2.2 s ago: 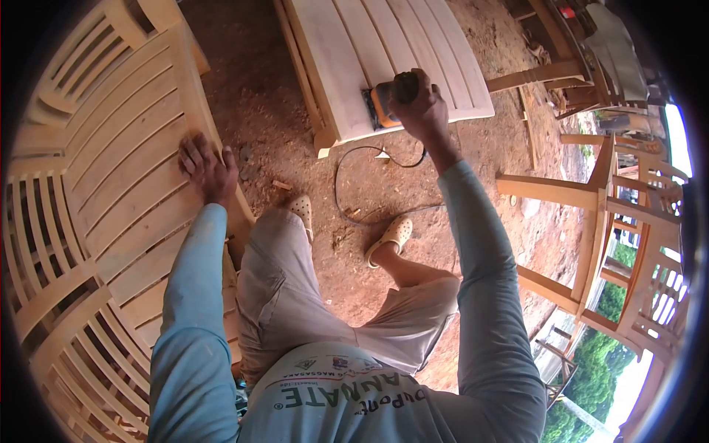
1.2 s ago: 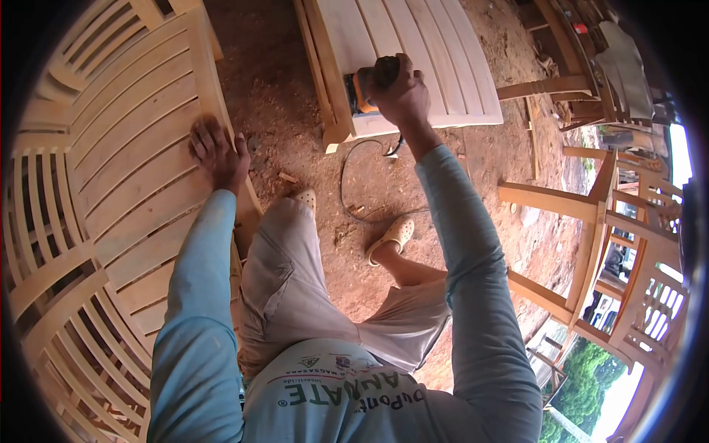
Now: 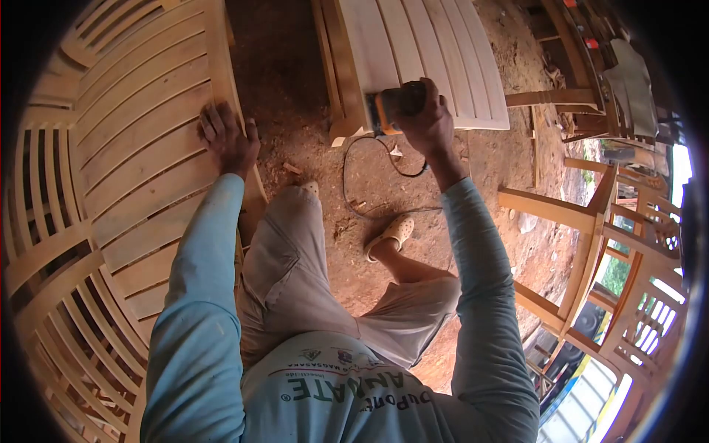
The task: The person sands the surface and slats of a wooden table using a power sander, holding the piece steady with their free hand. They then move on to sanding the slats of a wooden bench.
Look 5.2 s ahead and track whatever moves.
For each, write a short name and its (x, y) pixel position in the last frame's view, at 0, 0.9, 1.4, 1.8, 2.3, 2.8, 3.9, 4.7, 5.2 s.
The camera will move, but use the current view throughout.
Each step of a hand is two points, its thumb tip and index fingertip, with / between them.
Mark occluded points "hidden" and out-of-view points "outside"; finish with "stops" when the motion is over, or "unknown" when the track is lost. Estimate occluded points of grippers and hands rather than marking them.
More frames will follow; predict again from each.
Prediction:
orange and black power sander: (393, 109) (376, 118) (397, 127) (372, 112) (403, 126) (367, 96) (412, 122) (360, 30) (340, 67)
right hand: (395, 110)/(423, 79) (387, 126)/(395, 83) (408, 136)/(410, 97) (381, 117)/(385, 77) (413, 132)/(415, 95) (373, 97)/(387, 58) (419, 124)/(434, 90) (356, 19)/outside (332, 69)/(340, 35)

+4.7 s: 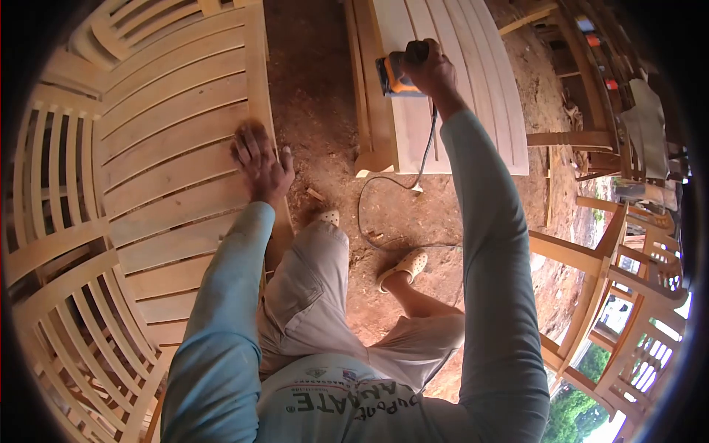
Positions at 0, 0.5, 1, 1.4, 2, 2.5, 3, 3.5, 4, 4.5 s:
orange and black power sander: (401, 71) (381, 110) (379, 155) (378, 53) (439, 148) (529, 161) (523, 148) (530, 151) (535, 108) (523, 71)
left hand: (285, 149)/(258, 124) (285, 148)/(258, 123) (284, 150)/(258, 126) (284, 148)/(258, 124) (284, 147)/(260, 126) (286, 149)/(267, 124) (318, 106)/(294, 90) (450, 72)/(436, 49) (453, 74)/(439, 46) (456, 72)/(445, 46)
right hand: (399, 59)/(424, 40) (373, 110)/(384, 76) (382, 170)/(374, 129) (365, 41)/(383, 14) (440, 150)/(465, 125) (533, 158)/(544, 151) (524, 149)/(537, 134) (529, 159)/(544, 144) (535, 108)/(546, 103) (522, 67)/(533, 67)

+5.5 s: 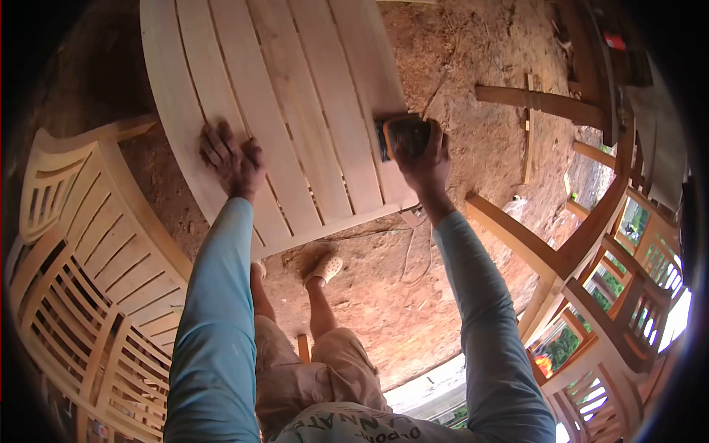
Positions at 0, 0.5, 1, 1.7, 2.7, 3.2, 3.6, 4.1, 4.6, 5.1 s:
orange and black power sander: (402, 136) (381, 54) (398, 161) (401, 131) (400, 166) (425, 222) (414, 216) (432, 196) (416, 112) (422, 126)
left hand: (256, 140)/(223, 121) (256, 141)/(223, 121) (256, 142)/(224, 122) (252, 140)/(220, 121) (255, 141)/(226, 120) (350, 97)/(329, 72) (348, 90)/(328, 67) stops
right hand: (400, 143)/(431, 116) (374, 49)/(406, 31) (397, 170)/(428, 144) (400, 135)/(433, 110) (390, 182)/(423, 150) (415, 238)/(440, 229) (423, 233)/(418, 216) (446, 201)/(439, 176) (435, 109)/(426, 93) (437, 117)/(430, 105)

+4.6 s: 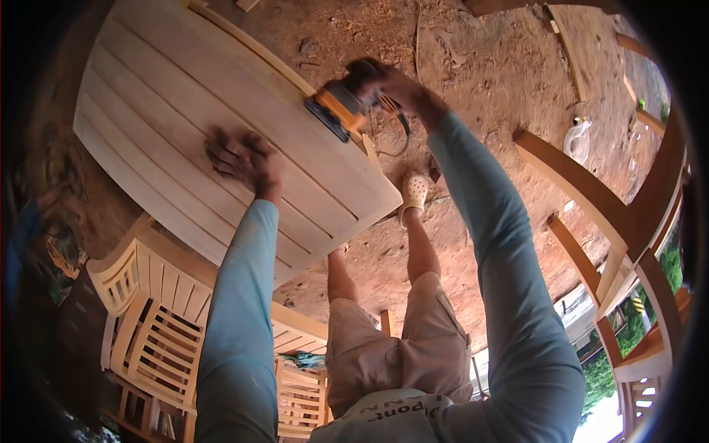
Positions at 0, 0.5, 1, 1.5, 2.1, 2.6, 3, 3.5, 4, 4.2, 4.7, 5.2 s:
orange and black power sander: (341, 104) (354, 120) (419, 189) (354, 119) (420, 197) (386, 238) (414, 209) (411, 181) (310, 84) (276, 56) (375, 164) (424, 191)
right hand: (358, 89)/(348, 68) (361, 101)/(359, 81) (429, 180)/(425, 154) (364, 105)/(360, 88) (436, 192)/(435, 170) (405, 244)/(397, 226) (438, 220)/(431, 200) (429, 172)/(417, 146) (323, 68)/(316, 53) (274, 45)/(268, 26) (384, 176)/(399, 136) (444, 182)/(426, 164)

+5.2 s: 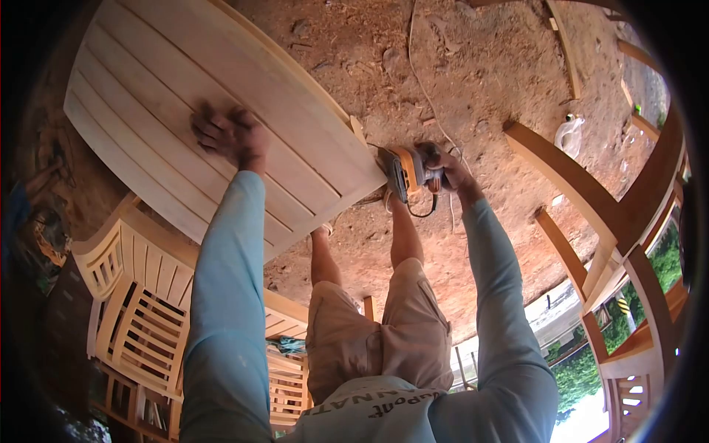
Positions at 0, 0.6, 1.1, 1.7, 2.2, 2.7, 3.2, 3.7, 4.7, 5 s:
orange and black power sander: (410, 171) (384, 132) (294, 29) outside (270, 64) (357, 95) (293, 37) outside outside (240, 4)
left hand: (238, 108)/(205, 104) (238, 107)/(202, 101) (231, 106)/(193, 102) (227, 109)/(193, 107) (231, 110)/(195, 108) (231, 111)/(196, 108) (231, 108)/(194, 104) (147, 35)/(123, 45) stops
right hand: (430, 162)/(414, 144) (398, 110)/(375, 107) (302, 4)/(297, 16) outside (282, 57)/(287, 24) (369, 78)/(361, 66) (301, 18)/(296, 11) outside outside outside

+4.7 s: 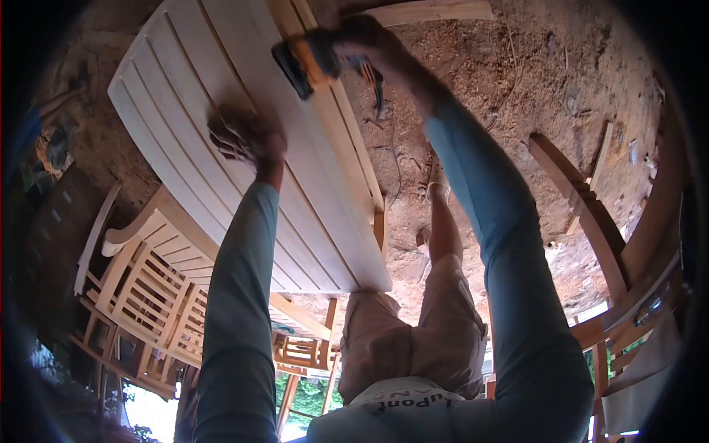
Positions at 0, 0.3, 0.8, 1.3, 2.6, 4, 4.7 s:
orange and black power sander: (311, 61) (363, 175) (391, 243) (331, 97) (371, 181) outside (359, 121)
right hand: (338, 53)/(338, 43) (383, 178)/(383, 153) (404, 249)/(406, 226) (358, 94)/(359, 83) (389, 183)/(390, 154) outside (371, 104)/(369, 95)

